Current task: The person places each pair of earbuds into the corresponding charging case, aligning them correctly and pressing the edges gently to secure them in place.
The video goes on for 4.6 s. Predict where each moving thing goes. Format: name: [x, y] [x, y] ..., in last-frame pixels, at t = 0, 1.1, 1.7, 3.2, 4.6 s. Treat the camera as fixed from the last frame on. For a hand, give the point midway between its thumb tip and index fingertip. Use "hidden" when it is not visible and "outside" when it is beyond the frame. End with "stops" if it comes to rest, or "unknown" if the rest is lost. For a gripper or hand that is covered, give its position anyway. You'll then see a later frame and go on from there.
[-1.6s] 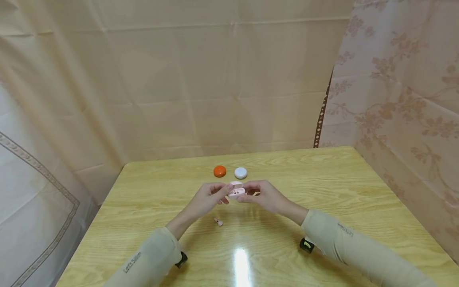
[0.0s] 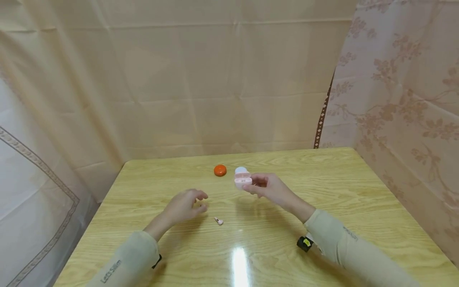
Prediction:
pink earbud: hidden hidden hidden [217, 196] [236, 175]
left hand: [208, 203] [203, 213] [204, 214] [223, 200] [239, 178]

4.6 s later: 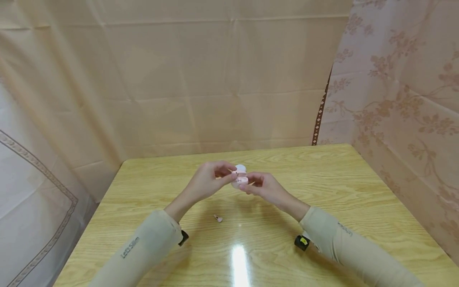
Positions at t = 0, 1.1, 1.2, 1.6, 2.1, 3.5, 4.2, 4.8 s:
pink earbud: [235, 172] [242, 175] [242, 176] hidden hidden [244, 180] stops
left hand: [237, 175] [246, 178] [245, 178] [246, 177] [246, 176] [245, 180] [245, 180] [228, 188]

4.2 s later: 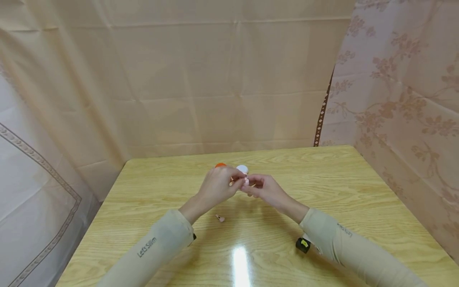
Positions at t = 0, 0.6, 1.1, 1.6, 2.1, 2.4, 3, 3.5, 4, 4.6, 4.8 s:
pink earbud: [220, 218] [220, 218] [220, 218] [221, 219] [224, 219] [223, 219] [224, 217] [223, 217] [226, 215] [229, 201] [229, 198]
left hand: [247, 180] [230, 188] [215, 228] [222, 219] [223, 221] [223, 222] [223, 221] [225, 219] [226, 216] [232, 203] [232, 200]

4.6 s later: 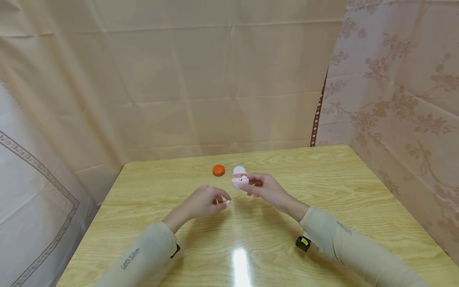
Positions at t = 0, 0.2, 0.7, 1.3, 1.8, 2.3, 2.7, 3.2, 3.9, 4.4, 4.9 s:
pink earbud: [227, 202] [227, 199] [225, 188] [226, 183] [230, 175] [235, 175] [235, 174] hidden hidden [238, 174] [239, 175]
left hand: [229, 204] [229, 201] [230, 192] [230, 187] [235, 178] [239, 178] stops

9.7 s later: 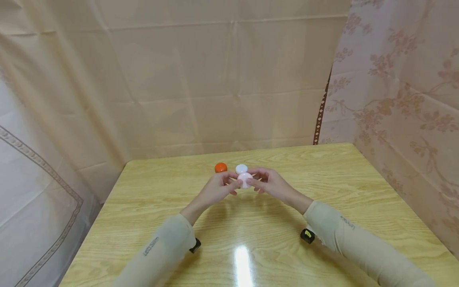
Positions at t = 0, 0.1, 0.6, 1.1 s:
pink earbud charging case: [245, 180] [246, 180] [247, 183] [260, 179]
left hand: [243, 181] [244, 182] [246, 184] [257, 183]
right hand: [247, 177] [248, 178] [250, 180] [261, 177]

